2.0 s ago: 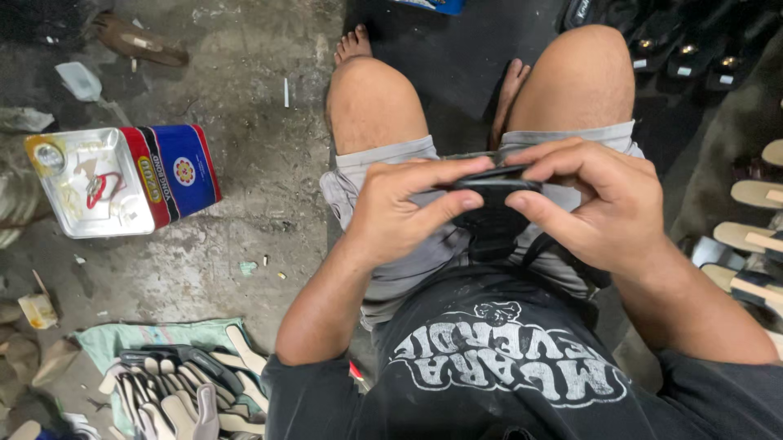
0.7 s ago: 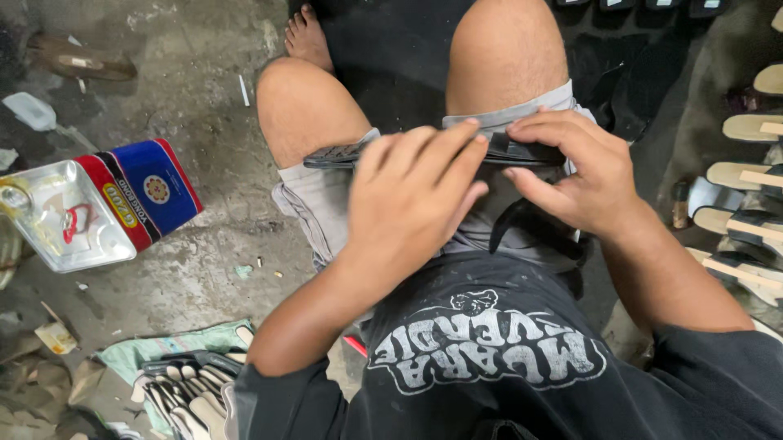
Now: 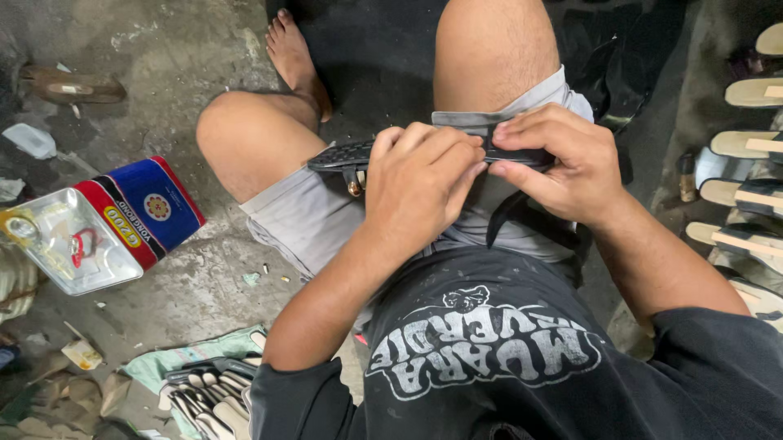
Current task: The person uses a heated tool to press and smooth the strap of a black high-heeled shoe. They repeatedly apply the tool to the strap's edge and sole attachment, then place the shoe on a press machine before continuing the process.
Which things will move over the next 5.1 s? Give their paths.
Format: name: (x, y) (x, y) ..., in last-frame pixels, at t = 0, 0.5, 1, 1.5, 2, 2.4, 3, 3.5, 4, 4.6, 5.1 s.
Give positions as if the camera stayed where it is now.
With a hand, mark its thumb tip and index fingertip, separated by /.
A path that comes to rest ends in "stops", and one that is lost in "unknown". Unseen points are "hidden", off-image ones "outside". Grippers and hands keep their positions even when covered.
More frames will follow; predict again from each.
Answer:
black sandal with gold ornament: (434, 154) (461, 149) (550, 194) (550, 289) (431, 211) (419, 185) (427, 173) (437, 51) (398, 92) (390, 153) (378, 186)
left hand: (481, 169)/(477, 159) (466, 164)/(458, 153) (516, 199)/(506, 185) (502, 336)/(485, 311) (428, 256)/(378, 224) (422, 214)/(381, 203) (368, 236)/(378, 195) (294, 152)/(323, 116) (415, 211)/(396, 165) (330, 168)/(345, 135) (310, 197)/(318, 146)
right hand: (497, 168)/(506, 139) (524, 162)/(516, 133) (640, 242)/(623, 169) (543, 377)/(539, 336) (451, 226)/(443, 194) (435, 208)/(431, 189) (447, 197)/(433, 173) (499, 159)/(506, 131) (475, 175)/(460, 151) (512, 166)/(474, 167) (521, 187)/(467, 177)

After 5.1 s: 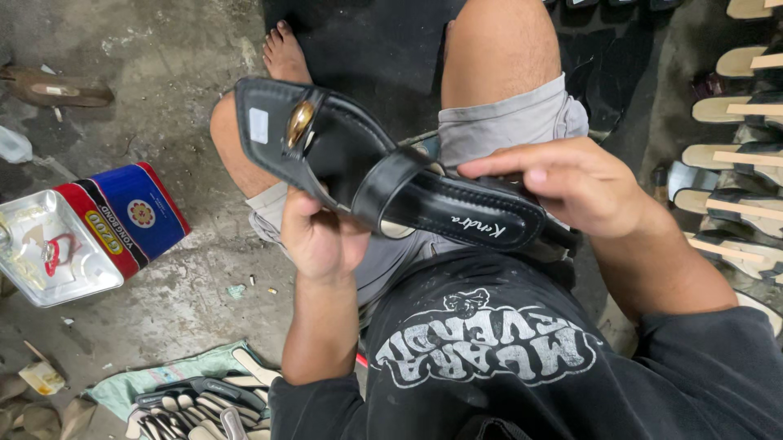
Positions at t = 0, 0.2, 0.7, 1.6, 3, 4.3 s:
black sandal with gold ornament: (385, 177) (376, 195) (404, 176) (416, 198) (394, 239) (387, 246)
black-handled hammer: (560, 236) (560, 236) (560, 236) (560, 236) (507, 270) (466, 255)
left hand: (316, 190)/(325, 139) (308, 205)/(318, 150) (380, 212)/(367, 156) (364, 172)/(371, 134) (425, 285)/(338, 183) (408, 273)/(330, 169)
right hand: (526, 177)/(472, 170) (538, 225)/(483, 181) (487, 197)/(483, 170) (469, 187)/(467, 187) (489, 280)/(480, 266) (437, 269)/(434, 262)

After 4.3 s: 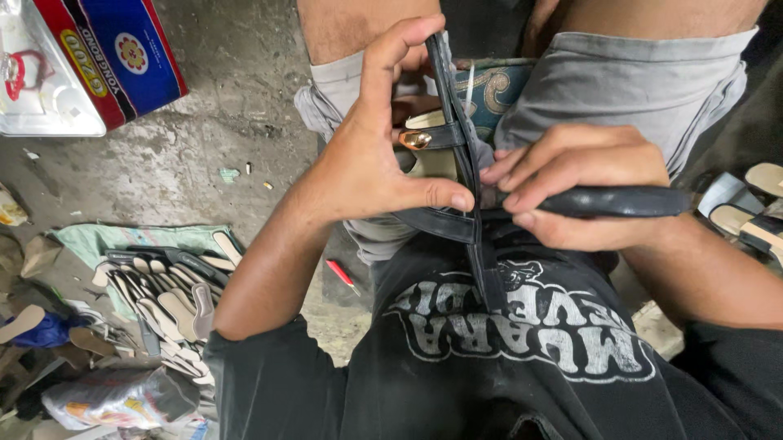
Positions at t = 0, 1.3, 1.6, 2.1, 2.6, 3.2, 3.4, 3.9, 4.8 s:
black sandal with gold ornament: (459, 165) (474, 148) (493, 134) (489, 139) (497, 144) (521, 167) (538, 156) (495, 212) (496, 213)
black-handled hammer: (581, 202) (625, 138) (660, 137) (630, 151) (643, 182) (691, 196) (737, 226) (599, 242) (622, 243)
left hand: (469, 208)/(420, 32) (474, 122)/outside (485, 142)/outside (502, 185)/(502, 89) (508, 167)/(511, 101) (537, 204)/(540, 153) (539, 218)/(562, 84) (503, 256)/(528, 202) (517, 262)/(528, 219)
right hand: (514, 213)/(515, 201) (542, 159)/(542, 145) (579, 162)/(582, 144) (553, 183)/(547, 173) (567, 186)/(574, 170) (600, 215)/(602, 205) (625, 232)/(630, 215) (546, 262)/(549, 252) (562, 271)/(553, 250)

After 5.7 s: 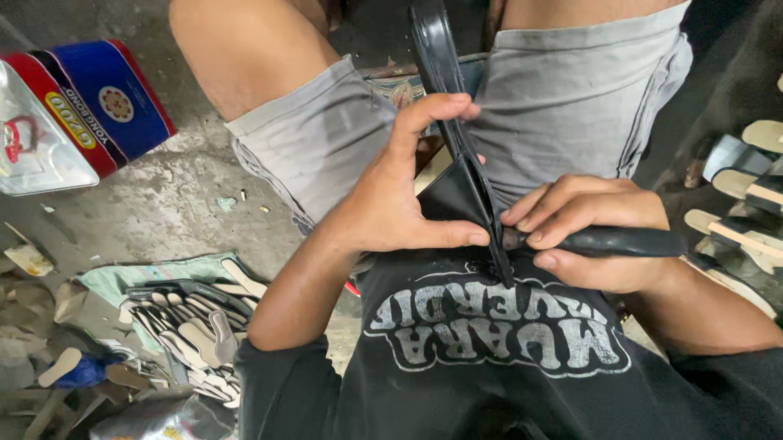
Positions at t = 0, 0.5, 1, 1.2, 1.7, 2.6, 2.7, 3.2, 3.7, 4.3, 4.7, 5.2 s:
black sandal with gold ornament: (465, 159) (471, 157) (473, 172) (476, 165) (466, 174) (508, 219) (552, 231) (471, 67) (641, 114) (477, 79) (467, 98) (476, 67)
black-handled hammer: (593, 241) (589, 228) (591, 216) (591, 196) (589, 178) hidden hidden hidden hidden (548, 161) stops
left hand: (478, 240)/(451, 109) (482, 253)/(473, 137) (476, 237)/(473, 136) (483, 242)/(479, 140) (461, 208)/(409, 55) (417, 142)/(402, 24) (439, 129)/(443, 53) (395, 89)/(392, 18) (456, 137)/(548, 104) (397, 57)/(444, 23) (448, 92)/(454, 77) (429, 47)/(432, 29)
right hand: (541, 257)/(542, 242) (532, 253)/(533, 242) (526, 238)/(527, 226) (523, 217)/(526, 201) (529, 211)/(525, 195) (533, 202)/(524, 143) (527, 169)/(587, 111) (534, 150)/(533, 105) (620, 98)/(624, 58) (555, 137)/(528, 102) (538, 110)/(517, 120) (603, 68)/(579, 70)

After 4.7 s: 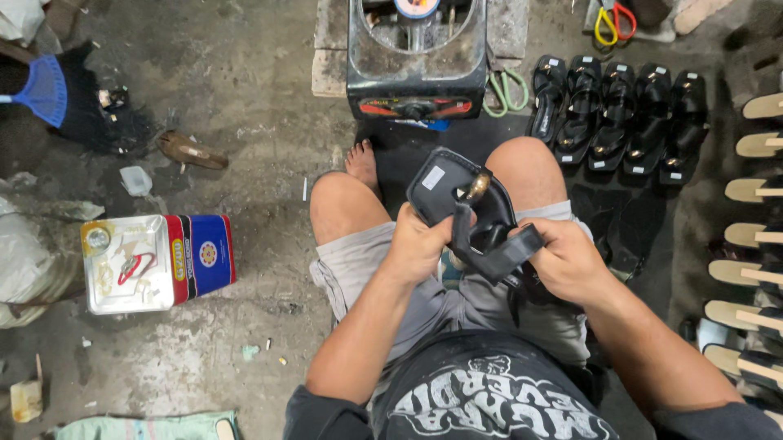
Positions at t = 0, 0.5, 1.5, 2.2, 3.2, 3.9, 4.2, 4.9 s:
black sandal with gold ornament: (477, 226) (482, 212) (506, 164) (528, 163) hidden hidden hidden hidden
stack of black soles: hidden hidden hidden hidden hidden (622, 330) (622, 330) (587, 398)
left hand: (467, 216)/(469, 210) (456, 196)/(458, 190) (356, 148)/(342, 136) (363, 152)/(353, 136) (369, 140)/(359, 128) (385, 174)/(376, 159) (442, 242)/(438, 213) (413, 209)/(410, 174)
right hand: (521, 240)/(509, 247) (554, 218)/(543, 222) (534, 171)/(535, 179) (528, 165)/(524, 173) (528, 140)/(544, 134) (553, 323)/(555, 331) (502, 337)/(488, 351) (516, 361)/(502, 366)

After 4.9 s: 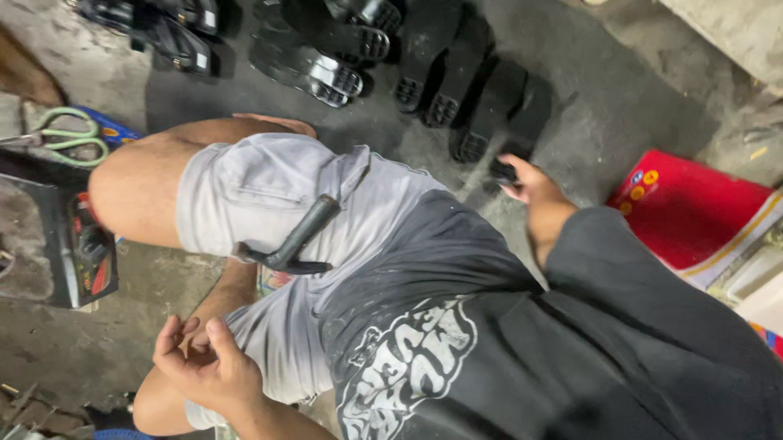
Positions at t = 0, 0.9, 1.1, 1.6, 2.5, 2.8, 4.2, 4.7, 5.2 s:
stack of black soles: (508, 169) (30, 420) (12, 423) (34, 379) (12, 244) (11, 260) (38, 233) stops
single black sole: hidden hidden hidden hidden (22, 227) (5, 241) outside outside outside
left hand: (217, 322)/(175, 321) (170, 366)/outside (203, 334)/(149, 347) (182, 331)/(163, 340) (93, 249)/(11, 249) (69, 254)/(3, 260) (35, 262)/outside (28, 273)/outside (15, 293)/outside
right hand: (495, 149)/(497, 164) (234, 212)/(114, 200) (188, 287)/(72, 261) (178, 247)/(74, 246) outside (3, 217)/outside outside unknown

